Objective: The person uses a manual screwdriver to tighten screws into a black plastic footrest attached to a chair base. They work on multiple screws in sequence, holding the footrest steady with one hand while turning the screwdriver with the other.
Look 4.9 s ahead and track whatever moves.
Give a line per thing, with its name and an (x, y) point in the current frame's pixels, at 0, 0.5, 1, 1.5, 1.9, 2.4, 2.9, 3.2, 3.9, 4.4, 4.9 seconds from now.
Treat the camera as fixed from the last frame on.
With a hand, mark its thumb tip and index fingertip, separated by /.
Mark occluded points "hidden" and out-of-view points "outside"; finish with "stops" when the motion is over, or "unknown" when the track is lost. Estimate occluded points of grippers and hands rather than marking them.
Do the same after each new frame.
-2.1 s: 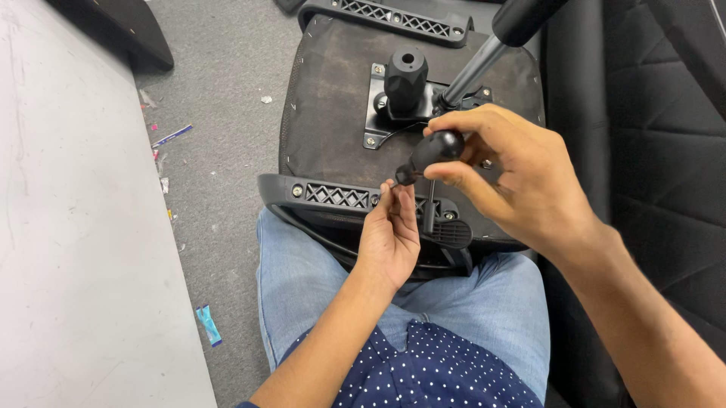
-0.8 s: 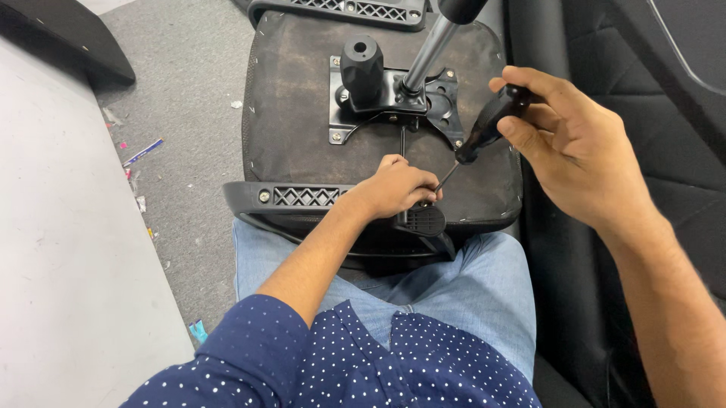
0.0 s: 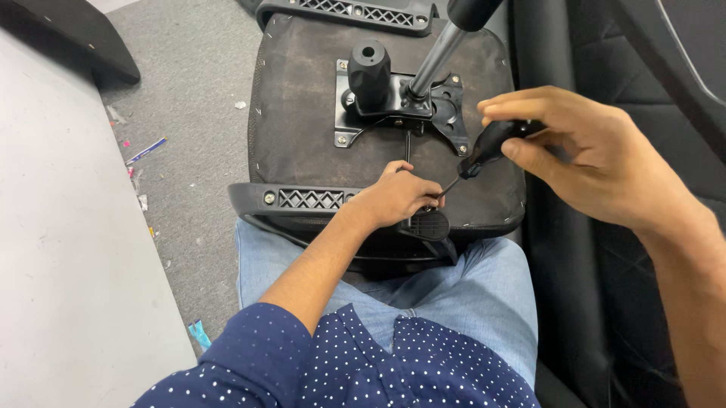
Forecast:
black-handled screwdriver: (479, 156) (484, 156) (479, 149) (479, 149) (479, 135) (489, 150) (490, 149) (491, 149) (486, 146) (486, 152) (487, 143)
left hand: (437, 202)/(440, 205) (479, 185)/(486, 158) (477, 186)/(494, 144) (471, 187)/(493, 161) (481, 178)/(463, 152) (490, 185)/(482, 161) (481, 189)/(486, 161) (481, 190)/(488, 162) (488, 191)/(476, 160) (486, 190)/(468, 164) (488, 187)/(470, 166)
right hand: (507, 150)/(492, 112) (486, 134)/(517, 101) (499, 130)/(507, 94) (504, 139)/(486, 107) (476, 137)/(499, 106) (507, 153)/(498, 113) (517, 139)/(508, 102) (513, 142)/(501, 105) (500, 151)/(501, 110) (511, 154)/(502, 112) (505, 143)/(511, 104)

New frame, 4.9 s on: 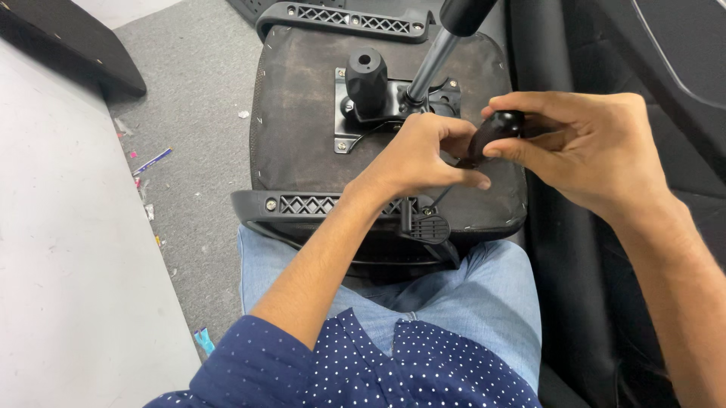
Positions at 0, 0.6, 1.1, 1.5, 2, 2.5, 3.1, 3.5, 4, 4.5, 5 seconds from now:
black-handled screwdriver: (480, 144) (472, 145) (467, 144) (473, 149) (475, 147) (461, 160) (474, 159) stops
left hand: (482, 187)/(464, 166) (466, 183)/(474, 156) (471, 181)/(471, 153) (481, 184)/(479, 150) (485, 179)/(477, 149) (470, 206)/(469, 174) (446, 195)/(450, 192) stops
right hand: (496, 144)/(500, 105) (486, 141)/(475, 104) (489, 148)/(487, 106) (493, 153)/(478, 111) (497, 147)/(491, 108) (473, 160)/(474, 110) (495, 152)/(494, 109) (488, 153)/(497, 100) (498, 147)/(498, 92) (504, 142)/(490, 96) (492, 141)/(509, 98)

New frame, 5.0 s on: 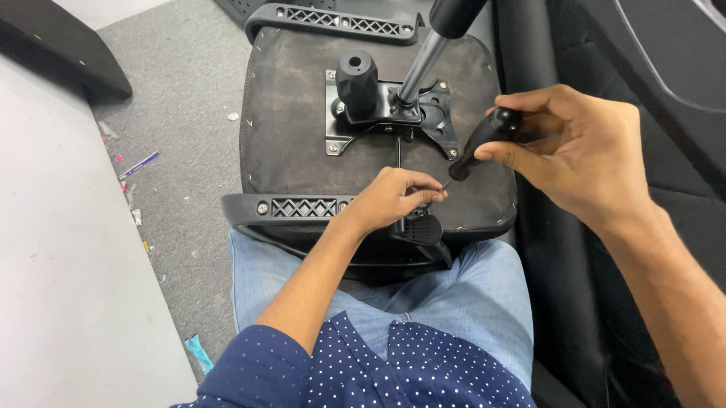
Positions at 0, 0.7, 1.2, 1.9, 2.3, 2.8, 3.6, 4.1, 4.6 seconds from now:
black-handled screwdriver: (468, 158) (389, 4) (382, 8) (367, 26) (363, 56) (364, 19) (389, 59) (395, 59) (391, 69)
left hand: (437, 196)/(443, 190) (370, 63)/(374, 44) (371, 66)/(371, 55) (367, 68)/(360, 64) (364, 76)/(365, 68) (367, 82)/(366, 75) (366, 88)/(368, 81) (365, 87)/(371, 79) (362, 94)/(368, 81)
right hand: (484, 143)/(501, 101) outside outside (354, 35)/outside (354, 70)/outside (349, 43)/(350, 19) (373, 76)/(361, 47) (365, 75)/(358, 53) (361, 92)/(358, 74)

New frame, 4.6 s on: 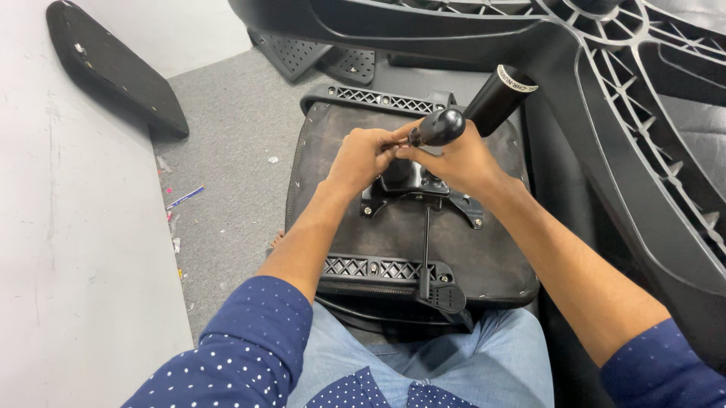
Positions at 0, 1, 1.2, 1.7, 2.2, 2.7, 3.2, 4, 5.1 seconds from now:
black-handled screwdriver: (427, 133) (430, 121) (440, 113) (423, 123) (428, 130) (430, 110) (426, 115) (436, 117) (428, 136)
right hand: (399, 156)/(397, 139) (408, 139)/(404, 133) (406, 137)/(407, 136) (407, 144)/(403, 136) (401, 146)/(402, 135) (403, 140)/(401, 136) (405, 140)/(404, 134) (407, 138)/(409, 132) (402, 151)/(391, 138)

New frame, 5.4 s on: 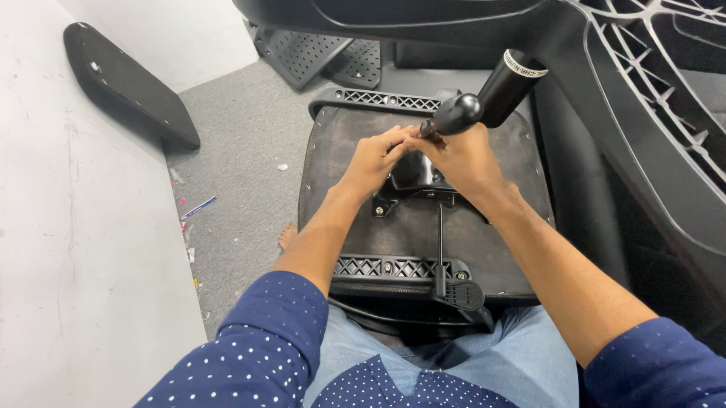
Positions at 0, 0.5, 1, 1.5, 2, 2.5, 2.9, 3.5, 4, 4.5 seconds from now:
black-handled screwdriver: (440, 124) (520, 199) (503, 147) (466, 128) (453, 146) (451, 141) (466, 147) (464, 139) (459, 161) (453, 160)
left hand: (412, 144)/(420, 127) (432, 177)/(435, 163) (437, 192)/(435, 174) (438, 183)/(434, 171) (433, 184)/(427, 175) (430, 184)/(426, 175) (429, 184)/(427, 175) (433, 186)/(428, 176) (413, 191)/(412, 185) (407, 194)/(403, 188)
right hand: (412, 143)/(415, 137) (451, 183)/(454, 168) (457, 170)/(459, 164) (436, 162)/(441, 160) (435, 175)/(430, 171) (431, 169)/(439, 162) (437, 173)/(432, 166) (434, 171)/(437, 168) (418, 186)/(420, 180) (414, 187)/(414, 182)

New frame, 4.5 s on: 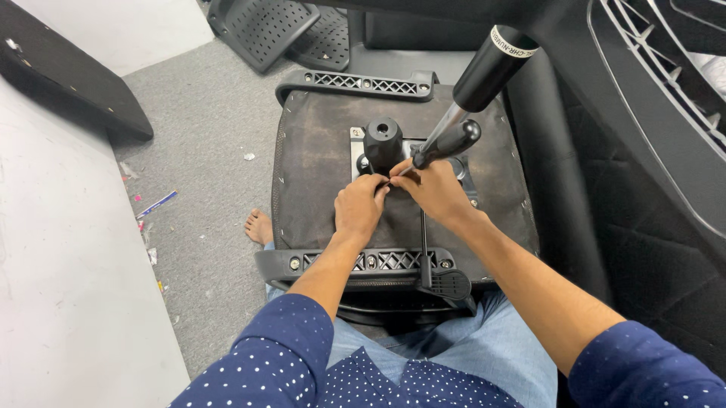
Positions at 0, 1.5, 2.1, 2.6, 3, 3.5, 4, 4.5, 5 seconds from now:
black-handled screwdriver: (434, 151) (424, 146) (430, 142) (423, 147) (414, 141) (419, 148) (419, 142) (416, 137) (388, 138)
right hand: (395, 180)/(395, 174) (390, 178)/(390, 175) (392, 176)/(394, 172) (389, 174)/(386, 162) (388, 174)/(387, 167) (384, 178)/(383, 167) (380, 175)/(378, 168) (380, 174)/(383, 173) (377, 173)/(384, 171)

